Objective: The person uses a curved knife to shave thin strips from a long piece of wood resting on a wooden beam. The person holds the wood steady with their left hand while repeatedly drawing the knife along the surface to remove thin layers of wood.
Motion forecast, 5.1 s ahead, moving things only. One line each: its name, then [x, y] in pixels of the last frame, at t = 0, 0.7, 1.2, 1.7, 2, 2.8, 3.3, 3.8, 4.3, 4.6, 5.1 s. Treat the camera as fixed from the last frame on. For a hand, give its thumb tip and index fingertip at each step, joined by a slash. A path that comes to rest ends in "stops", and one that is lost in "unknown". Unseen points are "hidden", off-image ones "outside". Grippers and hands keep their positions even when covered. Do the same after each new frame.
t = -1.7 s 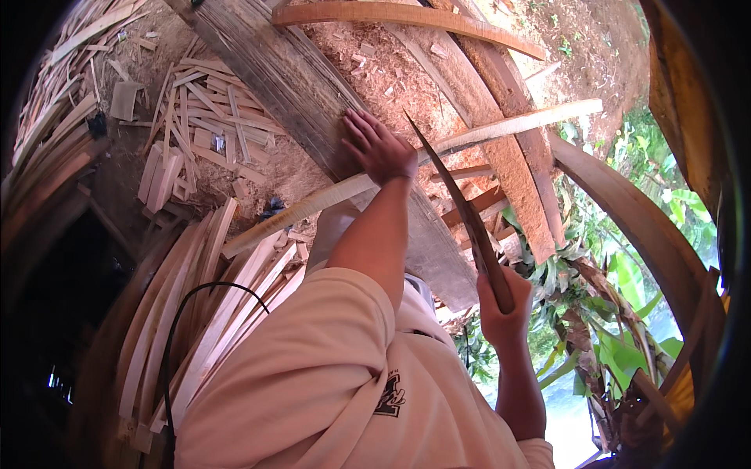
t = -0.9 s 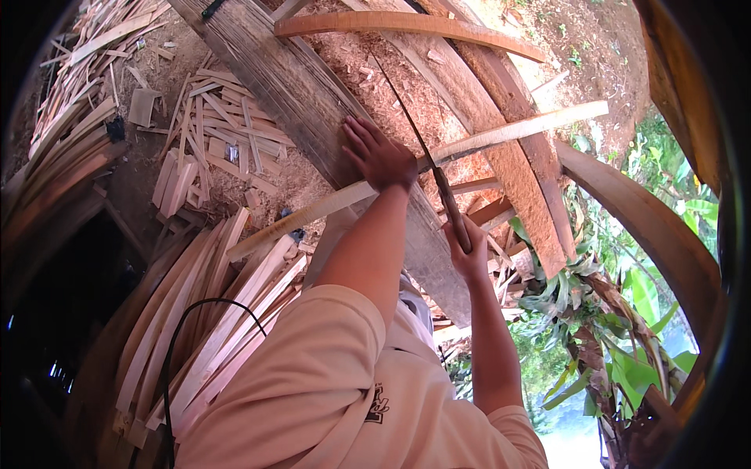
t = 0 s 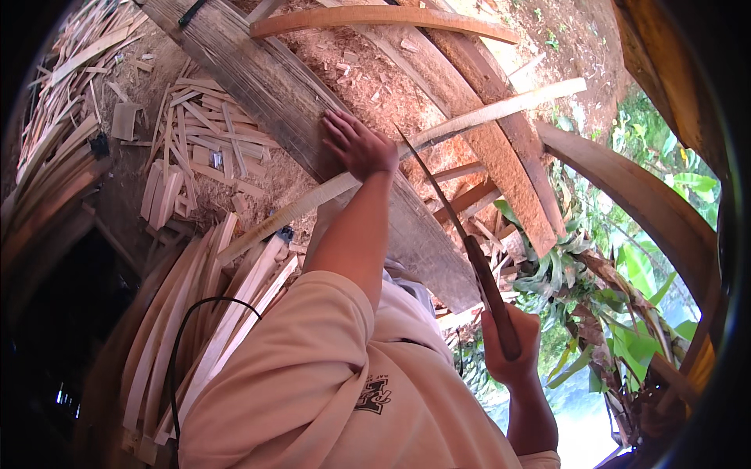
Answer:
hand saw with wooden handle: [464, 234] [407, 140] [441, 208] [460, 224] [418, 161] [442, 225] [461, 236] [415, 148] [435, 196] [462, 247] [422, 161]
right hand: [481, 317]/[488, 327] [430, 184]/[436, 195] [461, 285]/[468, 292] [477, 303]/[482, 313] [437, 218]/[440, 227] [459, 295]/[467, 302] [482, 312]/[486, 324] [440, 199]/[449, 213] [455, 263]/[463, 275] [483, 325]/[490, 340] [447, 212]/[454, 226]

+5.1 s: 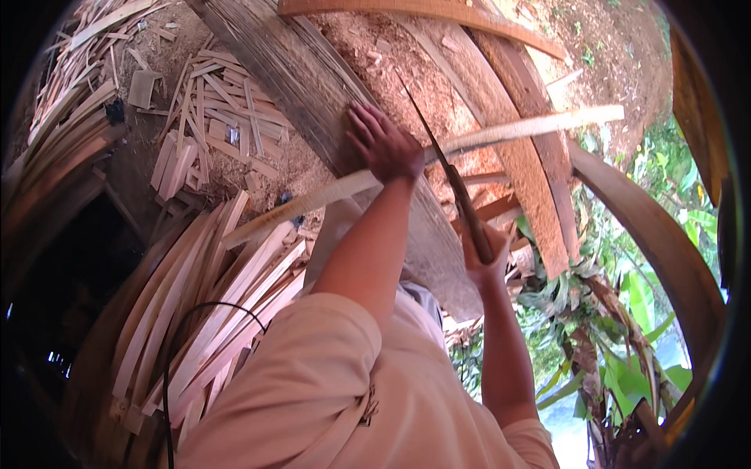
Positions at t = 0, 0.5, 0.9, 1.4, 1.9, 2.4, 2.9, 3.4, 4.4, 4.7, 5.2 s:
hand saw with wooden handle: [448, 169] [456, 211] [480, 270] [448, 171] [471, 203] [451, 146] [431, 130] [430, 135] [439, 162] [445, 190] [454, 220]
left hand: [397, 114]/[360, 92] [393, 118]/[358, 96] [391, 122]/[357, 98] [395, 130]/[359, 106] [393, 120]/[358, 97] stops
right hand: [467, 226]/[472, 241] [468, 284]/[474, 290] [486, 354]/[492, 366] [466, 240]/[469, 253] [478, 251]/[482, 261] [462, 215]/[464, 223] [446, 194]/[450, 206] [443, 199]/[445, 211] [453, 232]/[457, 242] [457, 269]/[457, 254] [463, 297]/[466, 280]

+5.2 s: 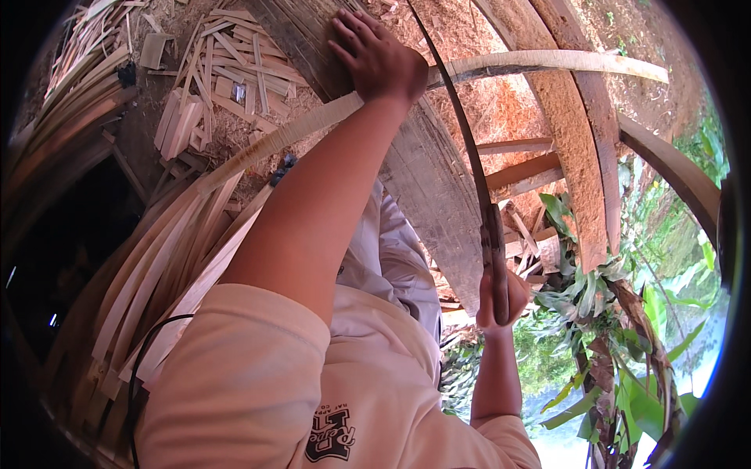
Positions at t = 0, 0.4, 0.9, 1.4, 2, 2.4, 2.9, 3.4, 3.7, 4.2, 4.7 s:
hand saw with wooden handle: [478, 170] [515, 173] [463, 58] [445, 53] [458, 113] [484, 201] [484, 162] [459, 100] [488, 220] [443, 78] [452, 113]
left hand: [397, 41]/[354, 10] [402, 43]/[357, 12] [405, 46]/[360, 14] [406, 48]/[359, 14] [399, 46]/[354, 14] [393, 42]/[350, 11] [396, 48]/[354, 18] [401, 57]/[361, 24] [398, 52]/[357, 18] [400, 59]/[359, 24] [393, 56]/[354, 25]
right hand: [484, 277]/[490, 255] [497, 321]/[503, 309] [480, 119]/[479, 135] [465, 123]/[466, 139] [469, 197]/[470, 178] [488, 319]/[491, 308] [498, 263]/[504, 292] [477, 185]/[483, 207] [488, 353]/[495, 370] [453, 160]/[459, 173] [460, 202]/[463, 219]

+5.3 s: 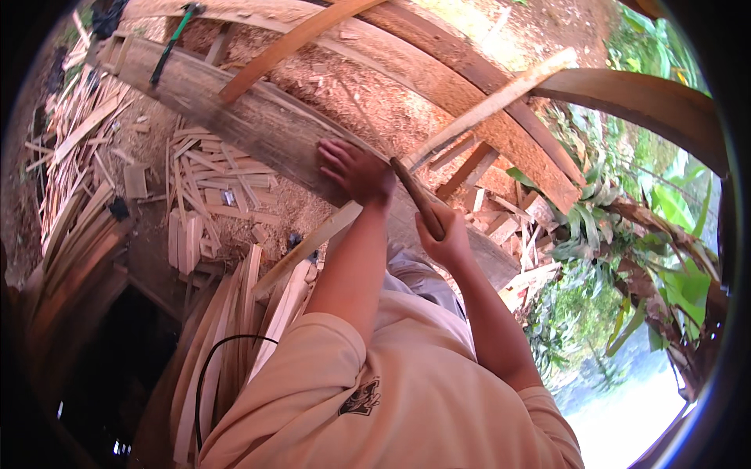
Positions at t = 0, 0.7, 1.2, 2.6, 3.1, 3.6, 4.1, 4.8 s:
hand saw with wooden handle: [393, 162] [402, 163] [394, 162] [394, 159] [402, 160] [394, 155] [453, 228] [464, 240]
left hand: [372, 148]/[330, 139] [370, 148]/[333, 138] [334, 135]/[317, 127] [356, 146]/[319, 138] [366, 148]/[334, 138] [362, 142]/[327, 132] stops
right hand: [420, 218]/[429, 226] [430, 214]/[440, 225] [393, 219]/[400, 222] [416, 201]/[418, 202] [430, 207]/[437, 211] [424, 193]/[422, 171] [497, 292]/[489, 255] [501, 311]/[501, 278]

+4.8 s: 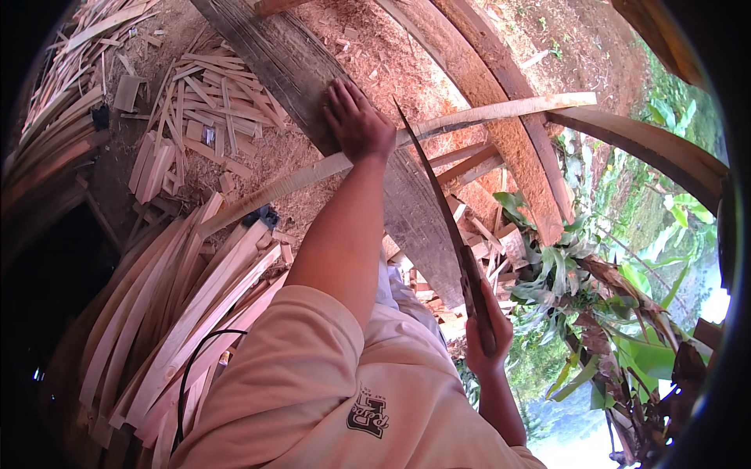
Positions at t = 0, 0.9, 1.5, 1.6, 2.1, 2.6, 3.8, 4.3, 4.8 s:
hand saw with wooden handle: [454, 232] [451, 217] [455, 242] [456, 238] [419, 146] [447, 213] [413, 126] [450, 221] [429, 156]
right hand: [474, 319]/[483, 283] [473, 296]/[479, 255] [474, 332]/[483, 294] [474, 331]/[484, 289] [440, 217]/[443, 175] [469, 295]/[479, 259] [436, 190]/[434, 145] [474, 314]/[485, 282] [458, 215]/[461, 178]

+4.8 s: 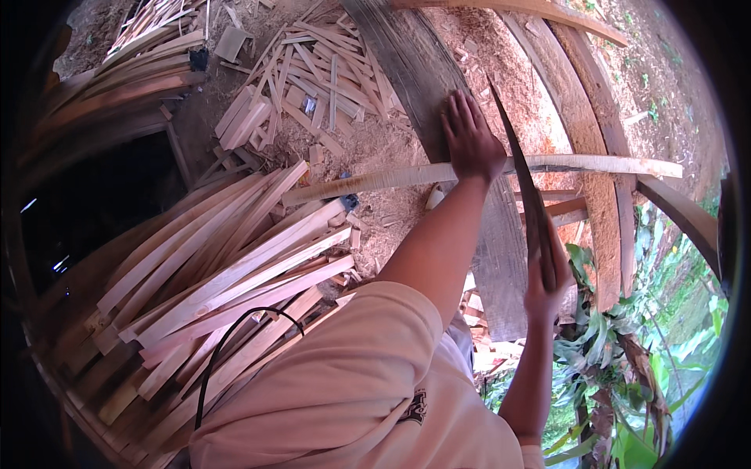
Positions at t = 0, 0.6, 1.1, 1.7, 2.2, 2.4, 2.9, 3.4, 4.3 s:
hand saw with wooden handle: [528, 190] [518, 154] [526, 172] [530, 245] [519, 160] [523, 215] [533, 257] [520, 164] [520, 158]
right hand: [538, 255]/[551, 220] [510, 234]/[512, 220] [521, 233]/[519, 247] [520, 318]/[516, 333] [515, 231]/[515, 245] [513, 296]/[514, 307] [519, 345]/[518, 360] [518, 228]/[517, 240] [516, 206]/[517, 220]

